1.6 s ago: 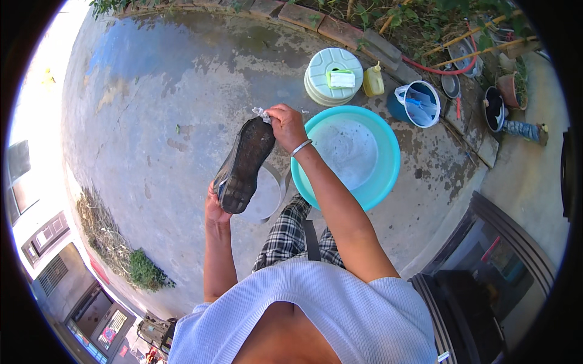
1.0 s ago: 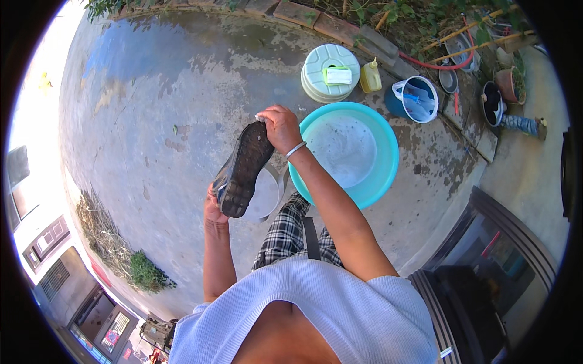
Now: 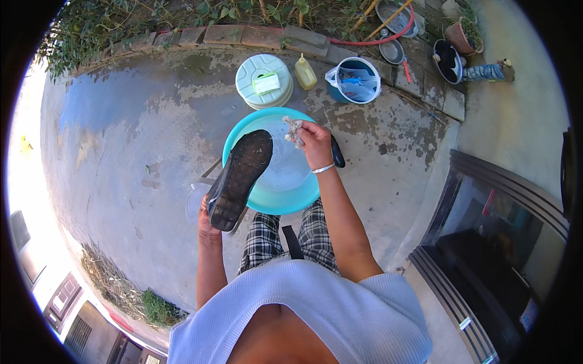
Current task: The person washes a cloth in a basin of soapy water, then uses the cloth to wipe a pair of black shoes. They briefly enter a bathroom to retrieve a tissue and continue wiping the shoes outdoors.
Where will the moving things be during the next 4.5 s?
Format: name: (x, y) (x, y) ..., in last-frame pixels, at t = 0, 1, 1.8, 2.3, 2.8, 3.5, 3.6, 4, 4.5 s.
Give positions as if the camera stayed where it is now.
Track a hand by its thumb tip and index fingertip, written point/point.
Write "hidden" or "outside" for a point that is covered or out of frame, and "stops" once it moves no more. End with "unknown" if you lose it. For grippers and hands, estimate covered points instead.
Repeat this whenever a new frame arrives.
black leather shoe: (239, 179) (242, 182) (247, 183) (254, 183) (287, 196) (274, 182) (265, 185) (252, 184) (258, 179)
left hand: (203, 213)/(216, 195) (216, 197)/(232, 185) (216, 193)/(234, 187) (255, 188)/(261, 192) (299, 223)/(295, 218) (281, 189)/(280, 182) (271, 175)/(276, 173) (236, 175)/(251, 182) (239, 172)/(263, 169)
right hand: (298, 129)/(294, 123) (297, 145)/(301, 144) (277, 153)/(278, 147) (262, 189)/(260, 181) (270, 155)/(267, 153) (278, 145)/(276, 153) (279, 144)/(276, 155) (295, 138)/(294, 141) (271, 183)/(270, 159)

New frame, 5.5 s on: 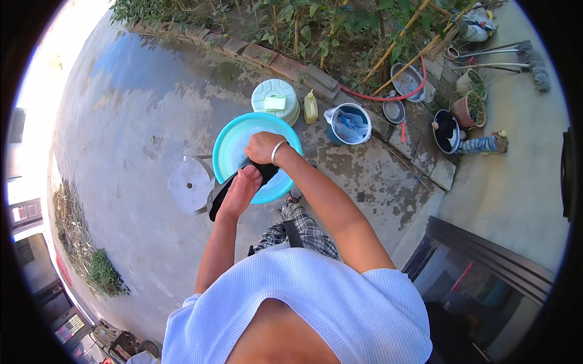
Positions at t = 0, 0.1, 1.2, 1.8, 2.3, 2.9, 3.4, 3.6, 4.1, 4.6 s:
black leather shoe: (241, 182) (238, 189) (429, 217) (483, 193) (467, 154) (416, 149) (394, 144) (392, 146) (387, 145) (387, 145)
black leather shoe: (317, 184) (317, 184) (317, 184) (317, 184) (317, 184) (317, 184) (317, 184) (317, 184) (317, 184) (328, 198)
left hand: (236, 169)/(262, 169) (231, 171)/(258, 171) (390, 190)/(414, 189) (451, 166)/(463, 179) (430, 140)/(447, 151) (404, 154)/(404, 154) (389, 150)/(389, 152) (391, 149)/(388, 150) (322, 198)/(318, 195) (328, 206)/(326, 204)
right hand: (247, 148)/(257, 155) (242, 151)/(253, 157) (413, 223)/(422, 204) (469, 179)/(475, 170) (453, 148)/(447, 151) (420, 171)/(418, 172) (407, 175)/(406, 174) (403, 175)/(402, 173) (402, 172)/(400, 170) (402, 189)/(400, 188)

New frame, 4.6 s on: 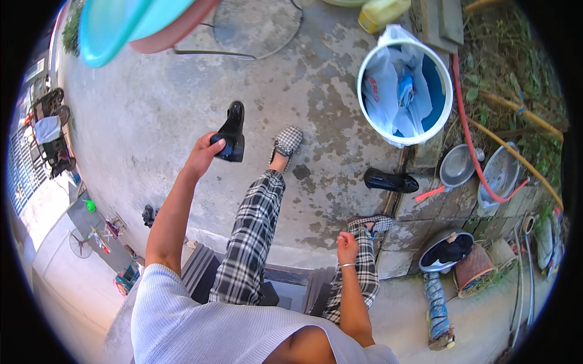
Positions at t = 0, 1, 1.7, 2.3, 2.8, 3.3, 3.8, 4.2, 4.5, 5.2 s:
black leather shoe: (230, 133) (61, 69) hidden hidden hidden (83, 16) (74, 31) (79, 32) (52, 54) hidden
left hand: (225, 141)/(229, 135) (50, 109)/(63, 84) unknown
right hand: (340, 236)/(341, 233) outside unknown

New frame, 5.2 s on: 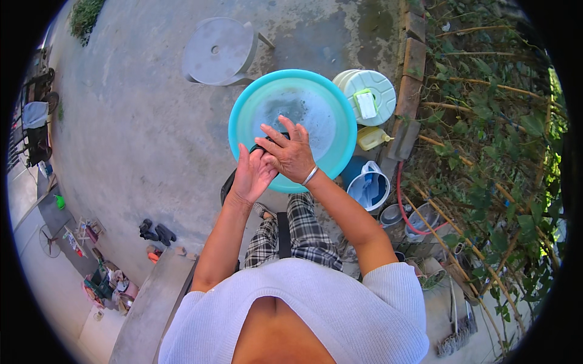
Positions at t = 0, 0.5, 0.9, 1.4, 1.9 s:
black leather shoe: (246, 164) (238, 174) (237, 181) (230, 170) (222, 182)
left hand: (236, 143)/(275, 144) (276, 170)/(270, 164) (283, 178)/(277, 159) (268, 172)/(259, 154) (202, 189)/(216, 178)
right hand: (264, 158)/(263, 139) (299, 119)/(292, 124) (248, 153)/(246, 147) (291, 129)/(296, 121) (304, 158)/(312, 150)

